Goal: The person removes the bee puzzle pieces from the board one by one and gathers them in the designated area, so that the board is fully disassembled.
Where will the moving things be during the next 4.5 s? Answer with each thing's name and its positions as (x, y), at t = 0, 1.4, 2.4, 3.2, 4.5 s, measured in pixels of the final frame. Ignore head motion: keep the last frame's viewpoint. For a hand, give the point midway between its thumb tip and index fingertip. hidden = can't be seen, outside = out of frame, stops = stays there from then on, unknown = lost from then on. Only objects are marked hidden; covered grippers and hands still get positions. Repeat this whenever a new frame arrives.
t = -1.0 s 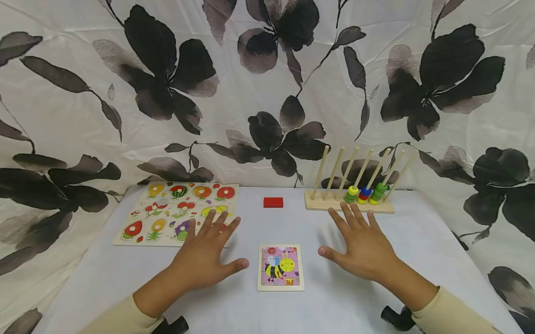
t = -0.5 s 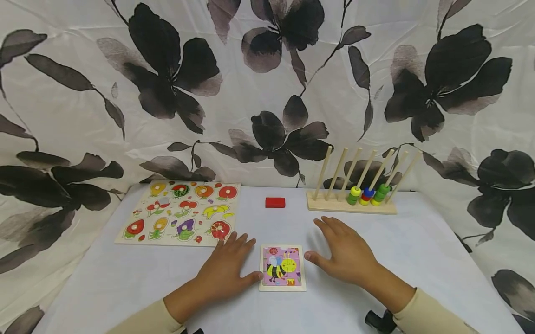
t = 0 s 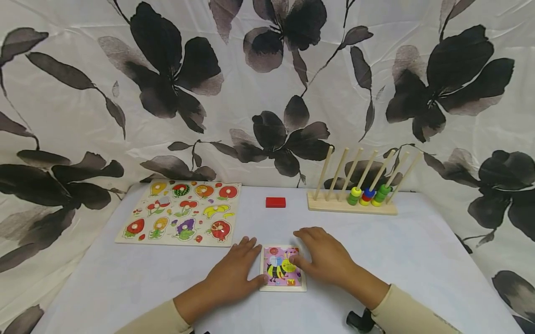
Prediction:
pink puzzle piece with red flower: (273, 252) (273, 252) (273, 252) (274, 251) (287, 245)
left hand: (258, 260) (260, 285) (263, 302) unknown
right hand: (285, 245) (263, 253) (267, 250) (266, 249) (283, 238)

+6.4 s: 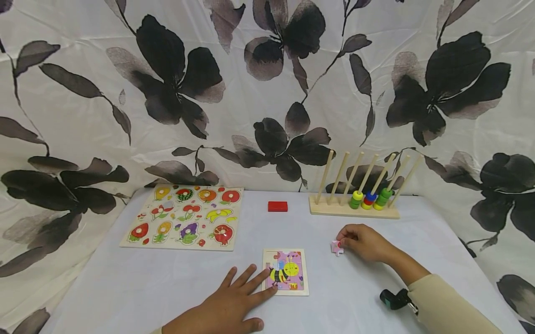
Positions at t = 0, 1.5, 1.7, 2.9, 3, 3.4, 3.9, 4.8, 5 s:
right hand: (331, 240) (329, 237) (323, 239) (287, 249) (285, 251) (280, 253) stops

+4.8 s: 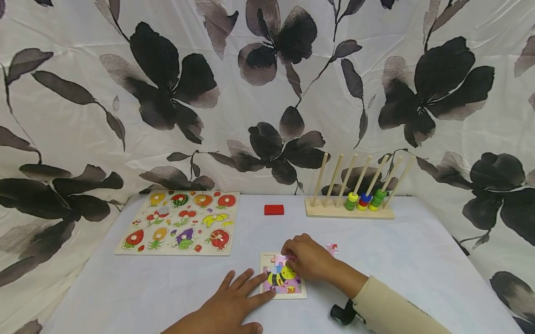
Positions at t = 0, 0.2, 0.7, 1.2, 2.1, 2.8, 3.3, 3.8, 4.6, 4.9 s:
pink puzzle piece with blue wing tip: (282, 260) (282, 260) (282, 259) (284, 260) (304, 250) (330, 245) (343, 245) (351, 248) stops
right hand: (277, 258) (277, 258) (278, 256) (279, 258) (302, 246) (327, 240) (339, 240) (346, 244) stops

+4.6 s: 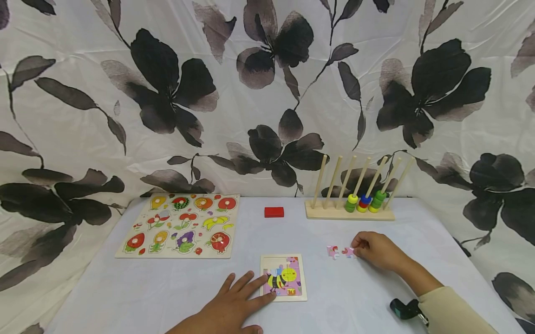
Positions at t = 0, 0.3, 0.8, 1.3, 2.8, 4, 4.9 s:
right hand: (344, 248) (344, 248) (336, 246) (318, 247) (288, 263) (283, 263) (290, 259)

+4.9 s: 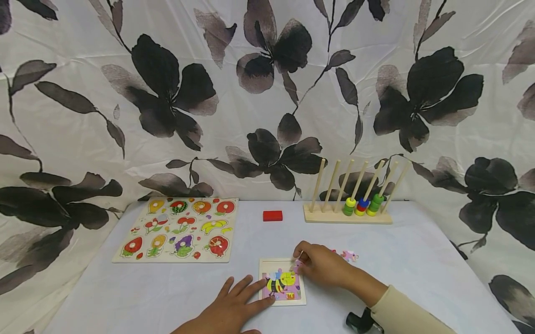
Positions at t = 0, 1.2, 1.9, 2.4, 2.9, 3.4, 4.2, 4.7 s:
pink puzzle piece with yellow tab: (298, 264) (342, 255) (358, 254) (365, 257) stops
right hand: (289, 262) (333, 246) (348, 248) (354, 250) (352, 252) (350, 254) (351, 256) (327, 252)

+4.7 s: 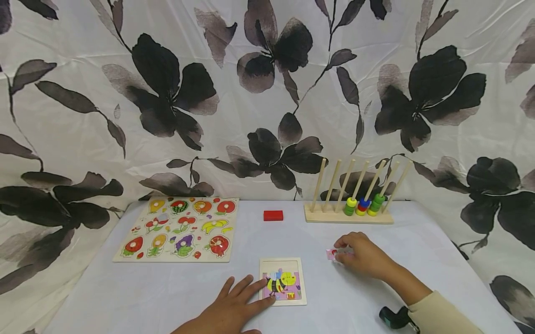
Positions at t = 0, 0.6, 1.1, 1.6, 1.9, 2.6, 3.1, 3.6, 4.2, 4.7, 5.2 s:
puzzle piece with striped bee body: (280, 280) (280, 280) (282, 275) (281, 271) (280, 269) (281, 266) (280, 269) stops
right hand: (327, 252) (297, 262) (283, 263) (270, 265) stops

